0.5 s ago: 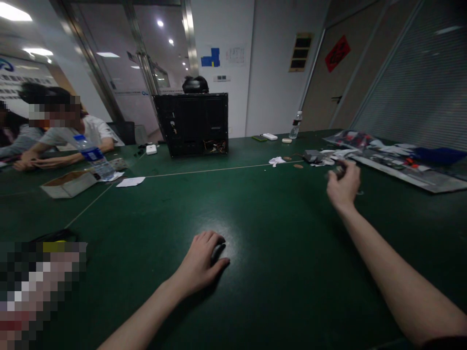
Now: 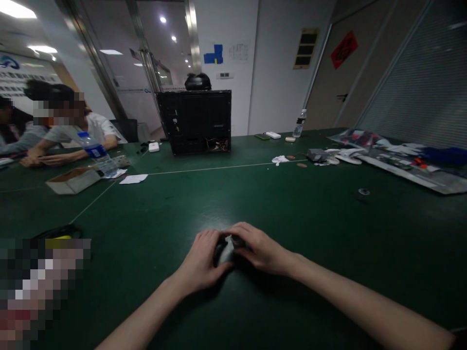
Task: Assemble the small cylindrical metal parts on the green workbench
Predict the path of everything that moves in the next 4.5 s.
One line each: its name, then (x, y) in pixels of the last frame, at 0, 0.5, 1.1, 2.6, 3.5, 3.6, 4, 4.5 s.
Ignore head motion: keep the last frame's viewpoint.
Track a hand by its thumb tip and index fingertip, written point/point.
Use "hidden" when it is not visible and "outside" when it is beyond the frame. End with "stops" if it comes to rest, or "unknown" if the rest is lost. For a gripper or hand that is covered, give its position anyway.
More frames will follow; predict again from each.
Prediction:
left hand: (231, 263)/(229, 242) (234, 266)/(230, 244) (229, 263)/(230, 244) (231, 255)/(227, 243) (231, 254)/(226, 245) (231, 254)/(227, 245) (231, 254)/(228, 243) (234, 259)/(227, 242)
right hand: (239, 250)/(224, 234) (238, 265)/(221, 237) (237, 264)/(221, 237) (234, 230)/(223, 235) stops

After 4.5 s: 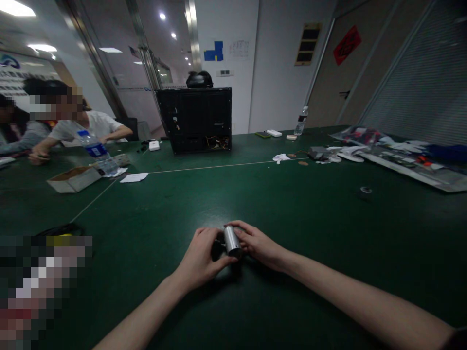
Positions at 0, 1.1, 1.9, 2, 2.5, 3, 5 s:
tiny metal insert: hidden hidden (226, 236) (227, 238) (229, 243) (233, 238) (238, 245)
left hand: (234, 258)/(227, 241) (231, 249)/(223, 250) (228, 249)/(228, 236) (229, 249)/(228, 239) (231, 254)/(229, 244) (226, 246)/(223, 237) (233, 256)/(226, 234)
right hand: (233, 231)/(227, 228) (233, 232)/(228, 240) (233, 253)/(225, 226) (234, 254)/(225, 228) (232, 244)/(230, 242) (236, 240)/(232, 240) (379, 185)/(427, 181)

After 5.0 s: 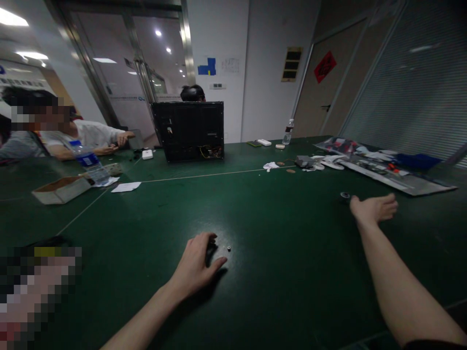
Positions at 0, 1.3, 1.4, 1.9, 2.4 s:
tiny metal insert: (229, 249) (229, 238) stops
left hand: (225, 258)/(219, 239) (222, 258)/(220, 250) stops
right hand: (350, 192)/(386, 188) (232, 237)/(229, 238) (231, 237)/(229, 238) (231, 244)/(228, 236) (231, 233)/(225, 236)

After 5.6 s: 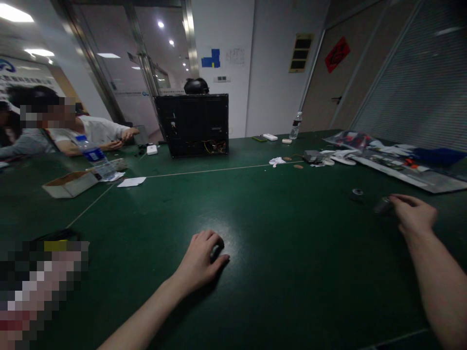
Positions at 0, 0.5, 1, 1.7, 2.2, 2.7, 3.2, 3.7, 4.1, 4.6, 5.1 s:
short gray metal cylinder: (356, 194) (356, 194) (317, 197) (278, 200) (225, 242) (224, 252) (221, 250) stops

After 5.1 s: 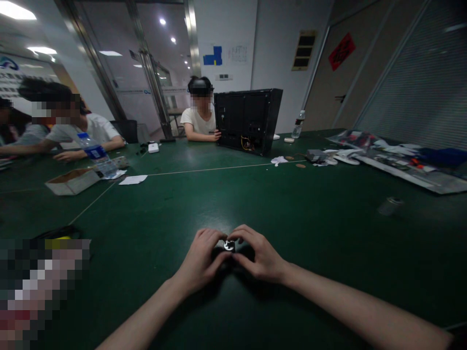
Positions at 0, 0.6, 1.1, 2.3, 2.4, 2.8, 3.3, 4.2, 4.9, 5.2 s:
short gray metal cylinder: (229, 247) (230, 251) (232, 247) (228, 251) (229, 251) (228, 247) (229, 248) (235, 248) (236, 245) (242, 237)
left hand: (228, 252)/(230, 244) (228, 246)/(229, 247) (219, 238)/(226, 251) (228, 256)/(229, 249) (229, 256)/(230, 249) (229, 255)/(228, 246) (230, 256)/(230, 245) (234, 263)/(233, 238) (234, 253)/(234, 243) (235, 254)/(233, 234)
right hand: (236, 257)/(228, 243) (234, 268)/(225, 239) (232, 259)/(228, 244) (235, 253)/(230, 251) (237, 249)/(232, 248) (240, 246)/(238, 244) (241, 248)/(237, 242) (239, 257)/(230, 242) (240, 256)/(233, 243) (245, 242)/(239, 231)

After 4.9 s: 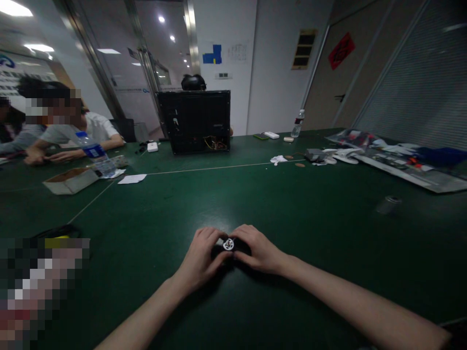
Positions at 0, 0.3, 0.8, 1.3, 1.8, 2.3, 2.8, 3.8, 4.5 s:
short gray metal cylinder: (228, 245) (235, 237) (349, 187) (354, 193) stops
tiny metal insert: hidden hidden (237, 244) (237, 244) (237, 244) (235, 239) (235, 233) (236, 236) (235, 241)
right hand: (235, 255)/(228, 242) (240, 242)/(234, 231) (342, 187)/(348, 185) (348, 195)/(363, 191) (255, 221)/(251, 215) (236, 240)/(233, 238) (238, 234)/(234, 233) (239, 229)/(236, 236) (239, 244)/(235, 238)

